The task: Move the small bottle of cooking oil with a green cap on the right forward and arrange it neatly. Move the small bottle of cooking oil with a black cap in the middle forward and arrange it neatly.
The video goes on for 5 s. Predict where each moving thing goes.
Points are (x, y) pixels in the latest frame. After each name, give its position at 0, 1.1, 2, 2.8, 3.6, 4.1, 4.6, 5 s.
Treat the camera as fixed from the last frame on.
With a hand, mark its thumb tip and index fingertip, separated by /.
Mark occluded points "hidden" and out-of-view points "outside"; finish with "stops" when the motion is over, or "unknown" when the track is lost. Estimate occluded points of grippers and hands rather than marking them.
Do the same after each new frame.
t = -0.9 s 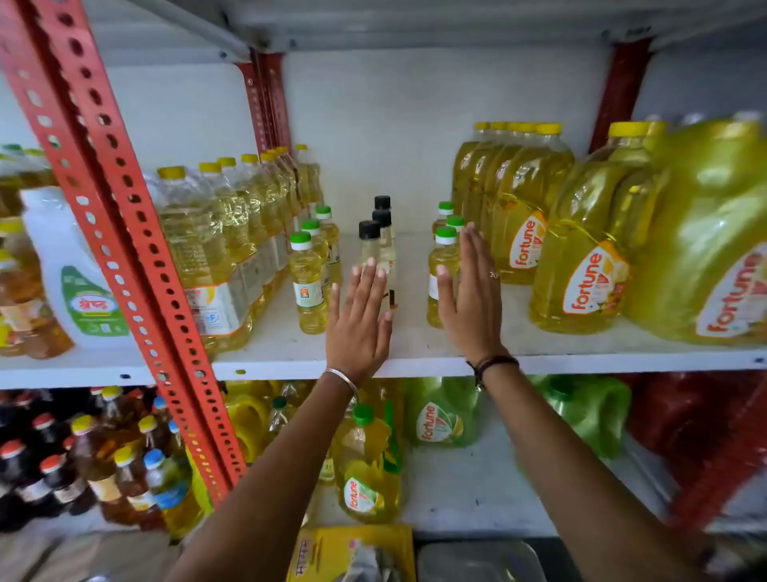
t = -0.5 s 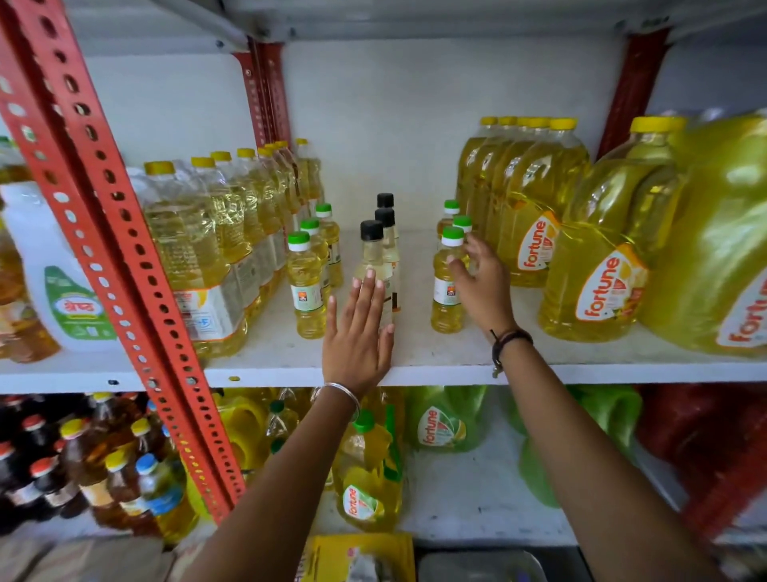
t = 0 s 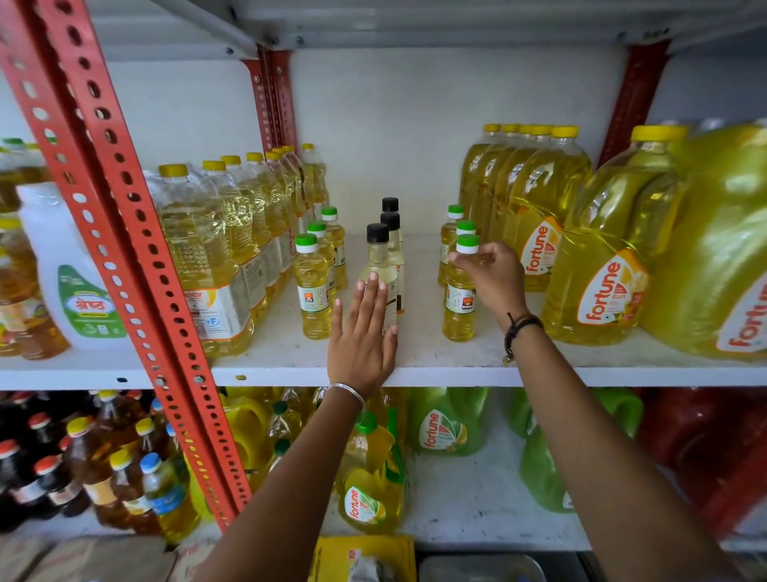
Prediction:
small oil bottle with green cap: (461, 290) (477, 307) (484, 305) stops
small oil bottle with black cap: (380, 272) (380, 272) (380, 272) (376, 285) (386, 288) (384, 289) (385, 296) (387, 305)
left hand: (391, 323)/(377, 282) (391, 324)/(376, 284) (387, 322)/(372, 284) (345, 334)/(330, 293) stops
right hand: (452, 252)/(468, 250) (468, 264)/(481, 263) (493, 254)/(517, 243) (375, 261)/(383, 248) (376, 259)/(397, 251) (377, 256)/(388, 246) (380, 260)/(388, 249) (383, 266)/(389, 252)

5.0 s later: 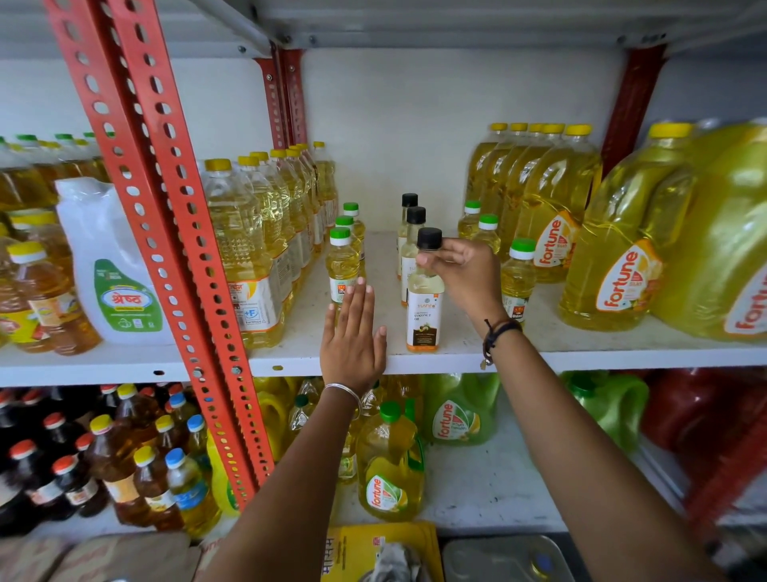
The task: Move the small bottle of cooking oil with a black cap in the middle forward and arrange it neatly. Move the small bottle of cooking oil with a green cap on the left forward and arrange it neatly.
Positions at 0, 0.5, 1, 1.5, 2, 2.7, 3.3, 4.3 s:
small oil bottle with green cap: (343, 274) (343, 274) (343, 274) (343, 274) (343, 274) (342, 281) (338, 283) (337, 297)
left hand: (379, 324)/(363, 287) (379, 324)/(363, 287) (378, 322)/(362, 286) (379, 323)/(364, 286) (355, 316)/(338, 277) (288, 312)/(272, 270) stops
right hand: (420, 257)/(425, 243) (418, 262)/(428, 246) (413, 271)/(429, 261) (414, 270)/(424, 262) (419, 259)/(449, 243) (336, 255)/(345, 239) (311, 252)/(341, 249) (325, 259)/(337, 255)

